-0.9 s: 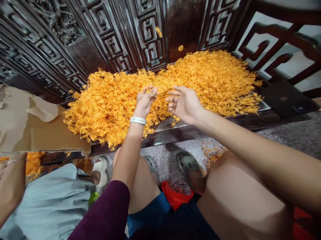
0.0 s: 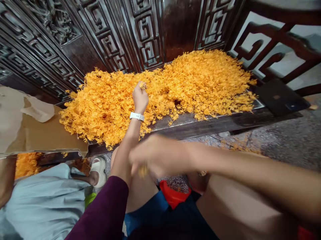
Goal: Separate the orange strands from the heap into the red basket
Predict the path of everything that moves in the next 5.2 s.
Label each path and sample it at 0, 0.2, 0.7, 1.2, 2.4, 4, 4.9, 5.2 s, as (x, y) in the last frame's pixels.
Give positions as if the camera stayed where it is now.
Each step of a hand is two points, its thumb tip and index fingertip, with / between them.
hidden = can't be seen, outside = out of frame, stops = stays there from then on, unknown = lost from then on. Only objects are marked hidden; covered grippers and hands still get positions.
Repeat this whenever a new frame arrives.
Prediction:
orange plastic flower sprig: (143, 87) (138, 87) (162, 97) hidden (142, 93) (150, 97) (152, 106) (147, 95)
left hand: (145, 78)/(145, 89) (140, 77)/(144, 88) (160, 89)/(158, 101) unknown
right hand: (149, 158)/(147, 163) (145, 146)/(148, 148) (170, 85)/(176, 87) (146, 138)/(154, 141) (159, 78)/(153, 93) (152, 90)/(150, 95) (146, 120)/(154, 120) (147, 91)/(148, 93)

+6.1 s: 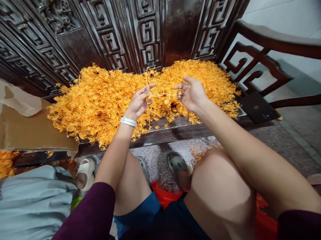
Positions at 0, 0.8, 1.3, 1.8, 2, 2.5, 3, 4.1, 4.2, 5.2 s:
orange plastic flower sprig: (160, 95) (164, 95) (128, 96) (147, 88) (157, 92) (159, 95) (139, 90) (151, 100) (140, 99) (143, 98)
left hand: (150, 87)/(156, 86) (157, 90)/(155, 92) (137, 87)/(132, 90) (145, 87)/(145, 83) (156, 92)/(156, 88) (160, 90)/(158, 92) (140, 86)/(138, 88) (151, 88)/(148, 96) (138, 79)/(138, 91) (136, 78)/(142, 89)
right hand: (181, 74)/(179, 80) (156, 95)/(162, 97) (147, 128)/(153, 128) (171, 84)/(175, 77) (164, 87)/(165, 90) (159, 95)/(164, 97) (154, 81)/(150, 87) (151, 103)/(155, 103) (147, 121)/(151, 119) (147, 110)/(146, 99)

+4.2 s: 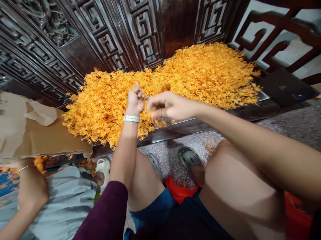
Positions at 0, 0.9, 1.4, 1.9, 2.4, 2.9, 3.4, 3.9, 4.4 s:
orange plastic flower sprig: (142, 97) (145, 96) (155, 90) (155, 89) (135, 92) (153, 89) (157, 94) (136, 90) (160, 92)
right hand: (149, 119)/(154, 117) (150, 108)/(147, 97) (151, 97)/(158, 92) (153, 95)/(160, 96) (144, 156)/(149, 159) (157, 88)/(162, 87) (157, 95)/(163, 98) (146, 101)/(143, 111) (158, 87)/(165, 89)

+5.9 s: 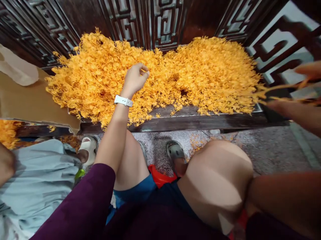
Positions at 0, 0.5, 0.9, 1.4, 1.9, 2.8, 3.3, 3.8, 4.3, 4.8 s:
orange plastic flower sprig: hidden hidden hidden (156, 69) (133, 63) (151, 79) (140, 71) (143, 65) (133, 48) (123, 48)
left hand: (150, 74)/(149, 72) (150, 86)/(150, 84) (153, 86)/(152, 84) (153, 64)/(156, 63) (118, 51)/(123, 53) (155, 58)/(156, 65) (122, 49)/(126, 55) (123, 47)/(126, 58) outside/(106, 13) outside/(102, 12)

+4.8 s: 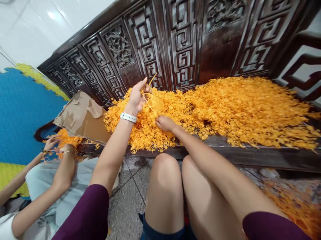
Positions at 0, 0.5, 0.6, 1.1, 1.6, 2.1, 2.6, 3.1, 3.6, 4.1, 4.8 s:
orange plastic flower sprig: (153, 99) (145, 51) (157, 47) (202, 94) (209, 116) (181, 102) (206, 118) (176, 107) (188, 116) (181, 104) (187, 115)
left hand: (146, 71)/(144, 85) (114, 19)/(116, 46) (118, 9)/(120, 40) (193, 94)/(190, 100) (209, 116)/(205, 116) (177, 103)/(177, 108) (207, 115)/(202, 118) (176, 100)/(170, 106) (187, 104)/(183, 108) (177, 97)/(172, 104) (183, 101)/(178, 106)
right hand: (155, 121)/(156, 123) (159, 122)/(162, 117) (162, 114)/(166, 106) (209, 92)/(206, 93) (215, 115)/(218, 109) (227, 115)/(230, 115) (210, 116)/(213, 118) (207, 122)/(201, 123) (189, 120)/(197, 126) (185, 133)/(191, 139) (195, 110)/(196, 115)

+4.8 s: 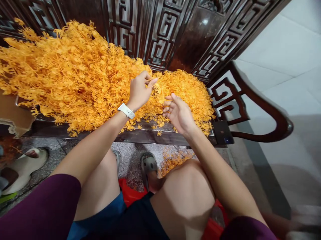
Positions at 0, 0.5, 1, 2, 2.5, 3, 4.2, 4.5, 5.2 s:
orange plastic flower sprig: (157, 97) (163, 98) (169, 110) (168, 100) (172, 104) (173, 109) (169, 105) (156, 101) (166, 103)
left hand: (158, 78)/(151, 83) (163, 92)/(158, 94) (175, 104)/(164, 100) (172, 103)/(165, 99) (177, 109)/(170, 101) (172, 104)/(165, 95) (171, 97)/(161, 90) (152, 92)/(147, 82) (171, 102)/(163, 97)
right hand: (170, 94)/(168, 100) (169, 100)/(170, 97) (182, 92)/(178, 101) (178, 86)/(177, 103) (174, 88)/(173, 103) (181, 89)/(187, 112) (179, 93)/(177, 103) (169, 111)/(170, 124) (174, 95)/(174, 97)

